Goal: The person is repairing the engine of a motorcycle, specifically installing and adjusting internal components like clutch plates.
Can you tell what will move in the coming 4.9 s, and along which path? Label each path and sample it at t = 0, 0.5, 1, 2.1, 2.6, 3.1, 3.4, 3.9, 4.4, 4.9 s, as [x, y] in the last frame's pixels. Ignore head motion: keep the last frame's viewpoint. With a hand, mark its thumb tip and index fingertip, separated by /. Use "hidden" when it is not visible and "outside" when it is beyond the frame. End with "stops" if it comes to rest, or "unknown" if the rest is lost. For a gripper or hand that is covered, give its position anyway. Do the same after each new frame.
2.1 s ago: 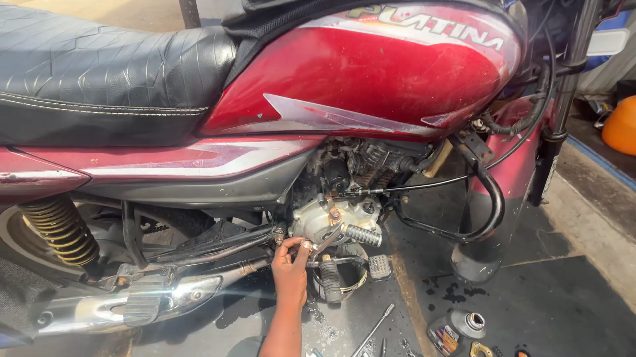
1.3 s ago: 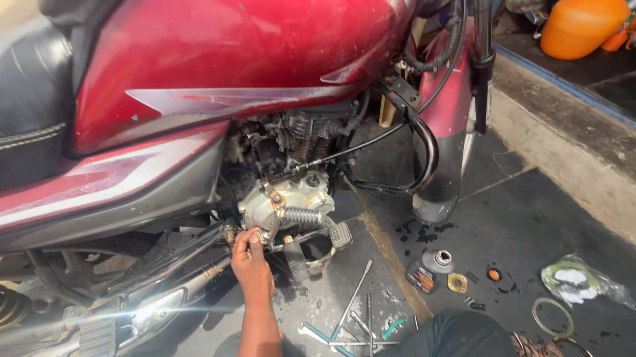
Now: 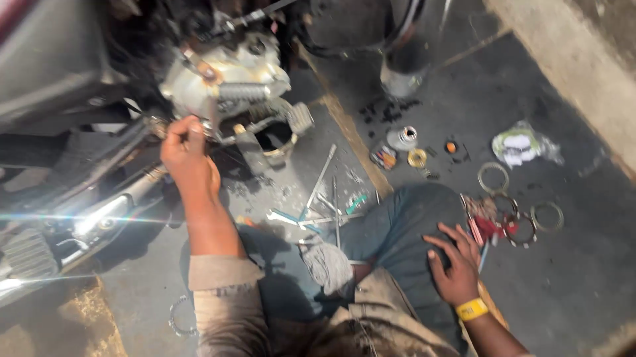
kick-start lever with ribbed rubber grip: [215, 94] [211, 82] [211, 76] [215, 89] [231, 93] [215, 109] [193, 103] [190, 106] [203, 102] [204, 108]
small steel bolt: [197, 122] [199, 120] [200, 119] [177, 129] [181, 135] [181, 136] [172, 135] [178, 130] [190, 125] [191, 130]
steel T-handle socket wrench: [336, 210] [336, 210] [336, 210] [338, 198] [252, 178] hidden hidden hidden hidden hidden
grey cloth rag: [326, 264] [326, 264] [325, 253] [321, 219] [305, 227] stops
left hand: [203, 124]/[200, 121] [202, 121]/[198, 116] [202, 117]/[195, 115] [170, 134]/[169, 125] [175, 135]/[197, 132] [173, 138]/[199, 132] [173, 137]/[165, 125] [183, 135]/[175, 130] [191, 127]/[185, 121] [194, 132]/[184, 127]
right hand: [429, 253]/[427, 238] [430, 252]/[429, 236] [340, 238]/[347, 229] [328, 188]/[339, 189] [276, 177]/[286, 176] [172, 131]/[174, 129] [171, 124]/[172, 124] [169, 127]/[169, 127] [185, 124]/[184, 124] [181, 128]/[180, 128]

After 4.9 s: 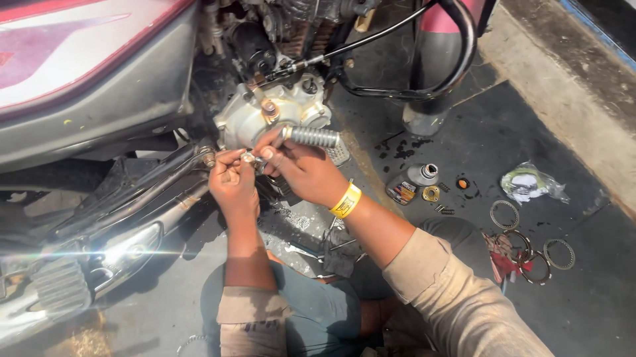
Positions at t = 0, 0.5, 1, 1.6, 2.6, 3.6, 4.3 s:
kick-start lever with ribbed rubber grip: [285, 134] [280, 133] [281, 133] [283, 135] [281, 88] [271, 114] [283, 122]
small steel bolt: [246, 156] [242, 154] [244, 153] [246, 156] hidden hidden [223, 178]
left hand: [249, 157]/[240, 152] [249, 157]/[236, 153] [249, 156]/[236, 155] [247, 157]/[240, 153] [244, 174]/[262, 178] [252, 167]/[258, 164] [228, 180]/[224, 170]
right hand: [265, 152]/[258, 152] [261, 149]/[253, 150] [261, 149]/[252, 150] [264, 151]/[255, 150] [266, 122]/[266, 137] [248, 139]/[248, 139] [392, 255]/[385, 235]

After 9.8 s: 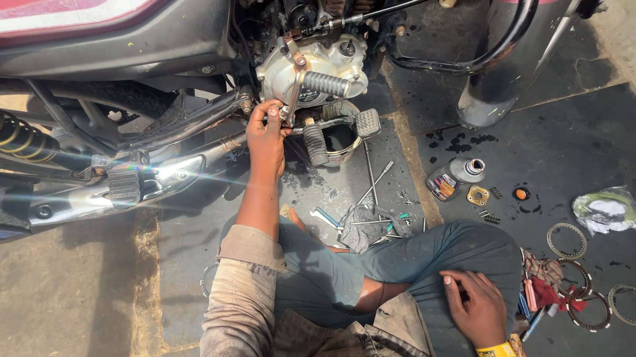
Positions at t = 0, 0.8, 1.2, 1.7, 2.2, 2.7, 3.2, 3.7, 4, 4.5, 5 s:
left hand: [277, 107]/[281, 103] [267, 107]/[272, 104] [269, 109]/[277, 108] [266, 111]/[276, 110] [268, 112]/[275, 109] [271, 114]/[270, 111] [265, 114]/[274, 114] stops
right hand: [446, 278]/[445, 273] [445, 279]/[445, 274] [444, 278]/[443, 274] [442, 276]/[442, 271] [439, 275]/[440, 271] [438, 276]/[439, 271] [438, 275]/[439, 270] [439, 274]/[440, 269] [440, 273]/[441, 269] [439, 271]/[440, 268] [437, 269]/[437, 265]

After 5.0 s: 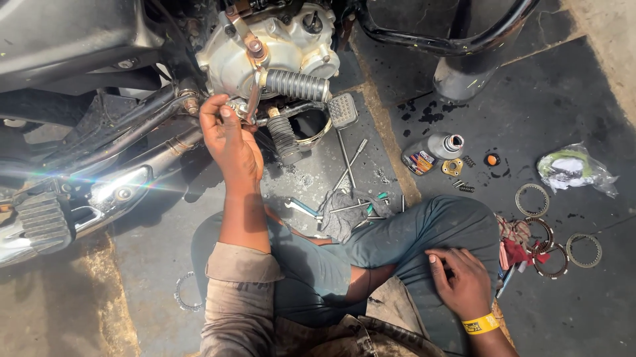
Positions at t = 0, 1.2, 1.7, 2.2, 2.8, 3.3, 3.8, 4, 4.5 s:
left hand: [222, 109]/[230, 104] [228, 101]/[224, 97] [223, 102]/[223, 95] [220, 99]/[230, 98] [232, 102]/[229, 97] [226, 99]/[224, 91] [226, 92]/[237, 93] [230, 98]/[232, 91] [229, 95]/[239, 92]

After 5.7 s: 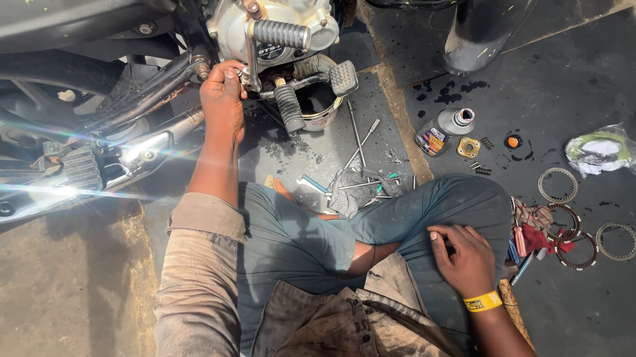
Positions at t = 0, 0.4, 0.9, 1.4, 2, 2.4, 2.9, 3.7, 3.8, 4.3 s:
grey cloth rag: [353, 191] [353, 191] [353, 191] [353, 191] [353, 191] [353, 191] [353, 191] [353, 191] [353, 191] [366, 170]
left hand: [235, 66]/[244, 66] [240, 71]/[240, 64] [239, 74]/[239, 65] [235, 71]/[244, 69] [238, 68]/[241, 65] [228, 98]/[231, 82] [256, 269]/[238, 256] [271, 306]/[253, 294] [273, 303]/[255, 293] [269, 297]/[249, 290]
right hand: [431, 234]/[432, 229] [431, 234]/[431, 230] [430, 235]/[430, 230] [429, 233]/[429, 229] [430, 234]/[431, 229] [434, 233]/[434, 228] [424, 233]/[423, 230] [382, 228]/[382, 200] [360, 231]/[353, 197] [342, 196]/[334, 188]

